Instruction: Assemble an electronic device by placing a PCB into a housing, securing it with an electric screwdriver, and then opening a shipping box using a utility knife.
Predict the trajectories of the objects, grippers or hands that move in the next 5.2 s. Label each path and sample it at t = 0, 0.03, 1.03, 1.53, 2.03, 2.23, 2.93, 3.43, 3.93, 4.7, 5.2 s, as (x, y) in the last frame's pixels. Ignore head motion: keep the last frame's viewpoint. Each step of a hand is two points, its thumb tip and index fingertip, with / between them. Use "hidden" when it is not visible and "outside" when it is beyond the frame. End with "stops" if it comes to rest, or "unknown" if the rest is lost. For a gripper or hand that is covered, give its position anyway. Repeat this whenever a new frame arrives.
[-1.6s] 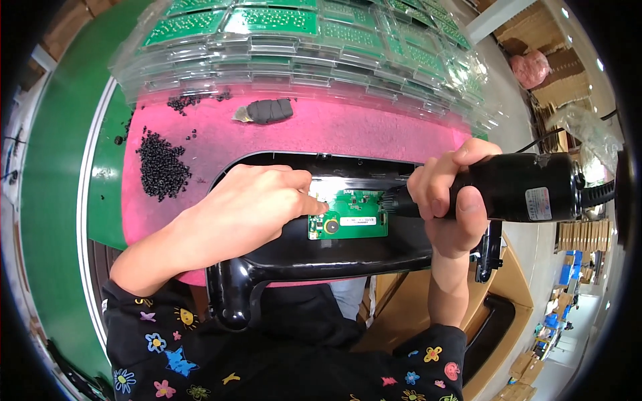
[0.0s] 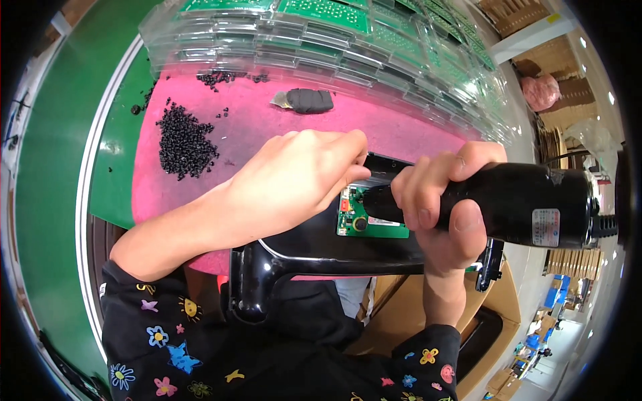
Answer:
black electric screwdriver: (481, 204) (481, 203) (488, 245) (498, 268) (505, 267) (501, 256) (496, 264) (494, 258) (482, 253) (468, 246) (463, 138)
black plastic housing: (361, 226) (361, 226) (361, 226) (361, 226) (361, 226) (361, 226) (361, 226) (361, 226) (361, 226) (369, 220) (392, 220)
left hand: (358, 172)/(348, 163) (359, 174)/(348, 163) (364, 217)/(361, 200) (365, 214)/(378, 197) (363, 201)/(362, 192) (367, 204)/(360, 193) (356, 221)/(357, 210) (360, 220)/(367, 204) (356, 212)/(358, 197) (349, 171)/(359, 149) (325, 159)/(305, 148)
right hand: (474, 202)/(462, 159) (472, 202)/(461, 160) (563, 294)/(560, 238) (530, 309)/(531, 248) (527, 284)/(527, 239) (522, 260)/(514, 224) (547, 294)/(542, 248) (556, 316)/(557, 253) (521, 288)/(509, 229) (438, 289)/(433, 230) (535, 209)/(518, 188)

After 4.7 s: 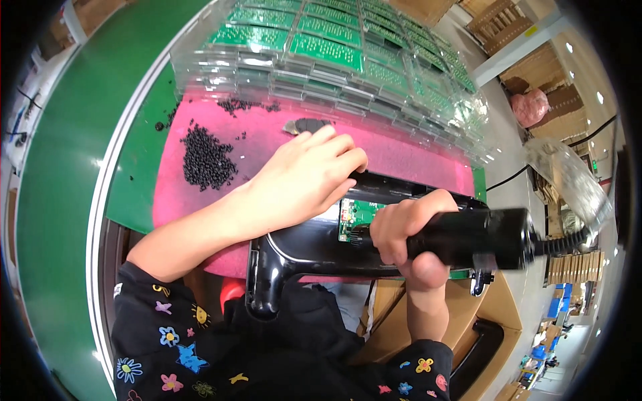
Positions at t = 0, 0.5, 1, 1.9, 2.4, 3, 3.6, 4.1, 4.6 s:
black electric screwdriver: (451, 237) (443, 154) stops
black plastic housing: (366, 229) (389, 232) (253, 205) (54, 152) (43, 173) stops
green circuit board: (365, 219) (365, 225) (234, 199) (57, 154) (41, 180) stops
black plastic housing: (480, 353) (480, 353) (474, 373) (483, 348) (509, 308) (375, 228) stops
green circuit board: hidden hidden hidden hidden hidden outside outside (319, 5) (445, 154)
left hand: (348, 184)/(356, 164) (327, 176)/(310, 167) unknown
right hand: (424, 254)/(416, 216) (512, 204)/(495, 189) (500, 339)/(494, 342) (472, 387)/(477, 386) (522, 340)/(529, 333) (435, 96)/(436, 80) outside outside (505, 145)/(483, 137)

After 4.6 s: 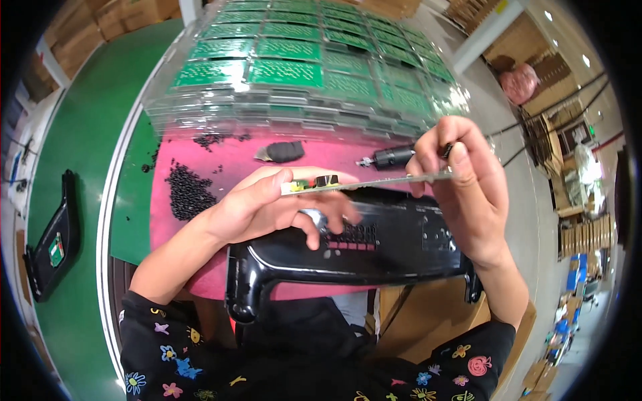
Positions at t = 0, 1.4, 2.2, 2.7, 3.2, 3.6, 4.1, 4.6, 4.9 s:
black electric screwdriver: (406, 155) (406, 155) (406, 155) (406, 155) (406, 155) (417, 132) (399, 212) (396, 241) (389, 248)
green circuit board: (363, 182) (357, 244) (350, 229) (349, 230) (345, 229) (344, 219) stops
left hand: (285, 160)/(347, 173) (310, 270)/(336, 219) (303, 254)/(327, 209) (304, 254)/(328, 208) (317, 246)/(325, 198) (318, 233)/(315, 190) (334, 248)/(335, 218) (317, 244)/(319, 231) (311, 229)/(323, 225)
right hand: (460, 147)/(436, 141) (378, 283)/(391, 215) (375, 258)/(389, 206) (376, 258)/(390, 208) (460, 171)/(474, 143) (437, 119)/(455, 113) (506, 194)/(484, 158) (469, 267)/(466, 209) (471, 281)/(480, 224)

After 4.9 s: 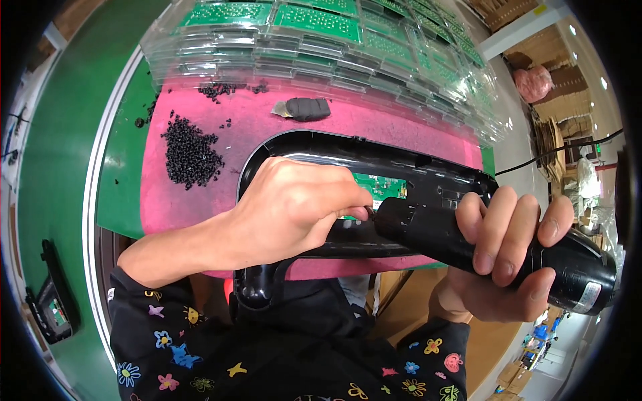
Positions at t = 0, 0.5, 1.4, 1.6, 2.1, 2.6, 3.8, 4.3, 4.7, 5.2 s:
black electric screwdriver: (492, 249) (500, 260) (495, 260) (510, 244) (498, 185) (487, 171) (463, 216) (443, 172) (438, 159) (449, 217)
left hand: (340, 203)/(358, 200) (353, 218)/(357, 202) (358, 221)/(359, 209) (350, 218)/(350, 206) (339, 216)/(338, 205) (333, 211)/(329, 201) (348, 207)/(356, 202) (339, 170)/(341, 159) (333, 183)/(333, 168) (347, 192)/(347, 178)
right hand: (546, 289)/(553, 229) (563, 311)/(572, 259) (557, 311)/(565, 259) (559, 283)/(564, 235) (498, 176)/(498, 155) (487, 162)/(479, 143) (535, 278)/(534, 210) (472, 165)/(459, 136) (440, 148)/(428, 123) (549, 260)/(543, 208)

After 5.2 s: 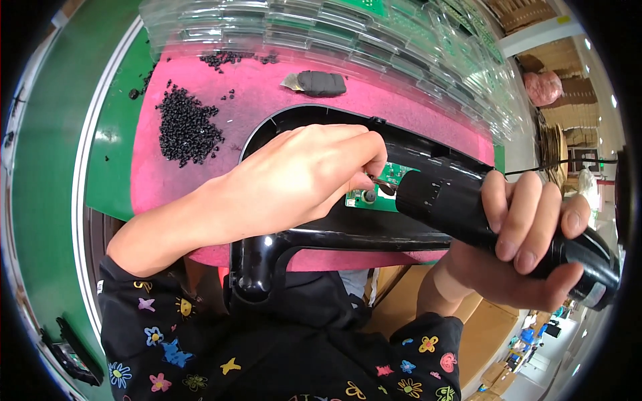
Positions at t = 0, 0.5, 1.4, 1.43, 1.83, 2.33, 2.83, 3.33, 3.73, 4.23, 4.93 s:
black electric screwdriver: (502, 229) (496, 242) (485, 213) (487, 219) (495, 243) (512, 249) (514, 225) (506, 225) (513, 209) (499, 163) (479, 128)
black plastic housing: (376, 188) (376, 188) (376, 188) (376, 188) (376, 188) (376, 188) (377, 194) (375, 194) (376, 194) (375, 202) (380, 175)
green circuit board: (383, 188) (383, 188) (383, 188) (383, 188) (383, 188) (383, 188) (383, 188) (383, 188) (383, 188) (384, 196) (354, 191)
open cardboard box: (449, 309) (449, 309) (449, 309) (449, 309) (449, 309) (449, 309) (449, 309) (449, 309) (449, 309) (449, 309) (475, 341)
left hand: (361, 179)/(363, 164) (359, 187)/(367, 176) (349, 181)/(369, 165) (350, 183)/(371, 165) (359, 198)/(407, 165) (369, 238)/(428, 158) (354, 170)/(360, 140) (335, 157)/(361, 150) (340, 142)/(351, 135) (330, 136)/(332, 116) (304, 139)/(281, 129)
right hand: (574, 280)/(575, 225) (558, 309)/(566, 241) (466, 263)/(458, 183) (466, 267)/(458, 186) (555, 311)/(561, 236) (551, 287)/(551, 225) (533, 225)/(531, 185) (535, 232)/(527, 190) (523, 208)/(512, 177) (544, 159)/(531, 149) (455, 304)/(471, 299)

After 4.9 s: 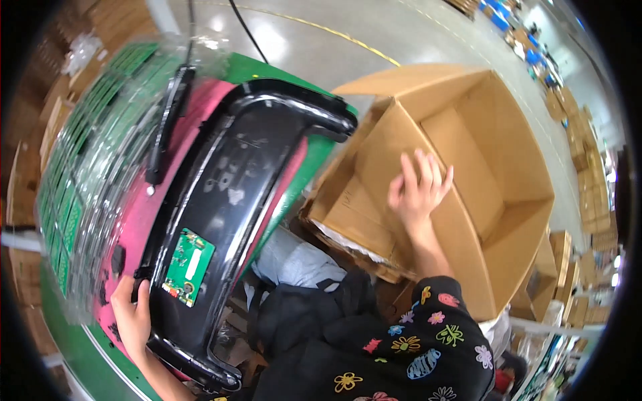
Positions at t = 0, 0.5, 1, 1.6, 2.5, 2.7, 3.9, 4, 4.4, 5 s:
black plastic housing: (216, 216) (214, 207) (210, 192) (83, 324) (117, 400) (117, 400) hidden hidden hidden hidden
green circuit board: (188, 267) (184, 267) (178, 268) (141, 342) outside outside hidden hidden hidden hidden
open cardboard box: (461, 175) (495, 175) (505, 196) stops
tape-wrapped utility knife: (118, 261) (118, 261) (118, 261) (118, 261) (118, 261) (118, 261) (387, 206) (407, 172) (443, 113) (440, 124)
left hand: (144, 284)/(135, 295) (142, 279)/(140, 283) (133, 292)/(129, 290) (104, 389)/(99, 387) (130, 363)/(119, 358) (122, 295)/(107, 280) (378, 221)/(381, 205) (379, 219)/(376, 196) (369, 260)/(369, 219) (369, 260)/(369, 219)
right hand: (406, 174)/(406, 154) (464, 163)/(473, 135) (426, 204)/(443, 200) (424, 210)/(437, 203) (424, 201)/(430, 191) (434, 216)/(439, 209) (385, 213)/(380, 211) (403, 185)/(402, 186) (444, 131)/(451, 130) (439, 140)/(445, 137)

